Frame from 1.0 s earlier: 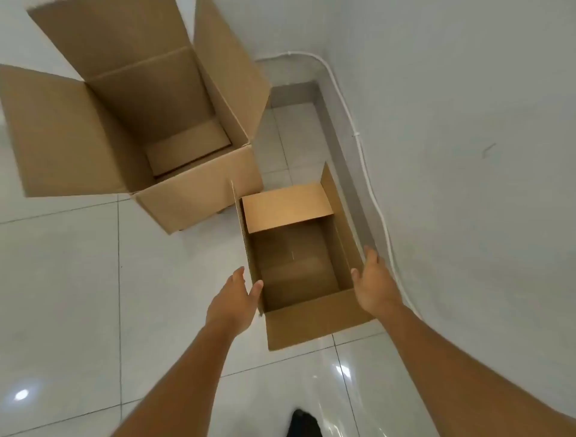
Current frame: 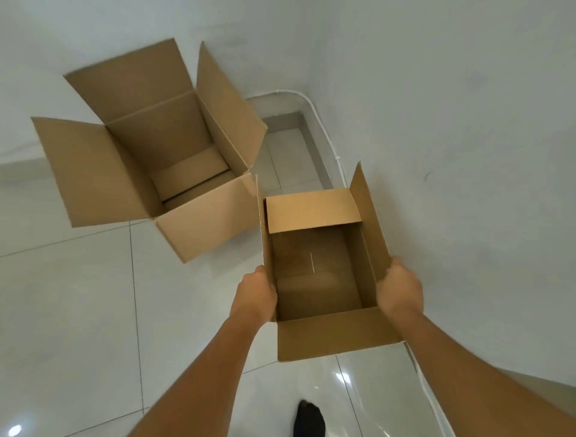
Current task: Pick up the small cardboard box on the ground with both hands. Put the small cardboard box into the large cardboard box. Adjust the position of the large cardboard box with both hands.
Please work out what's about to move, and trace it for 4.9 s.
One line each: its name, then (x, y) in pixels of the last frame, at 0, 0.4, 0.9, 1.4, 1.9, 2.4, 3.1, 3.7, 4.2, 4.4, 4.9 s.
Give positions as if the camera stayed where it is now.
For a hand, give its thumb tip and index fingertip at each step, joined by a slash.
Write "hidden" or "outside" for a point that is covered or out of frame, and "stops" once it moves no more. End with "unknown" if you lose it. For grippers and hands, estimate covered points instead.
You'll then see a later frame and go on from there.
small cardboard box: (320, 268) (303, 231) (100, 129) (136, 112) (167, 144) (175, 156) (174, 166) (169, 172) (109, 191) (78, 201) outside
large cardboard box: (176, 155) (176, 155) (176, 155) (176, 155) (176, 155) (176, 155) (176, 155) (210, 182) (169, 192) (149, 199) (92, 215)
left hand: (266, 274)/(267, 276) (215, 245)/(218, 255) outside (61, 132)/(69, 132) (116, 163)/(123, 167) (140, 168)/(124, 147) (169, 212)/(171, 200) (146, 224)/(157, 221) (72, 252)/(91, 246) (40, 259)/(57, 255) outside
right hand: (389, 281)/(391, 266) (407, 246)/(410, 224) (230, 129)/(239, 109) (210, 100)/(213, 90) (218, 131)/(219, 125) (218, 149)/(214, 130) (232, 188)/(223, 175) (216, 193)/(219, 189) (154, 217)/(160, 212) (123, 227)/(131, 222) (35, 255)/(44, 252)

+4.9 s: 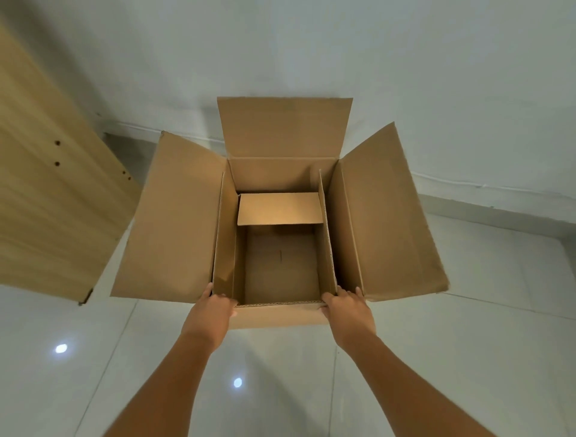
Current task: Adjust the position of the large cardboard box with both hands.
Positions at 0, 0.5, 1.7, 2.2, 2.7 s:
small cardboard box: (279, 247) (229, 219) (145, 199) (132, 187) (135, 177)
large cardboard box: (285, 232) (240, 206) (162, 188) (149, 176) (152, 166)
left hand: (223, 304)/(231, 308) (169, 262)/(180, 263) (83, 239)/(86, 246) (68, 221)/(74, 226) (71, 204)/(83, 205)
right hand: (325, 305)/(324, 300) (263, 278)/(264, 271) (169, 257)/(172, 252) (149, 238)/(156, 236) (150, 231)/(155, 223)

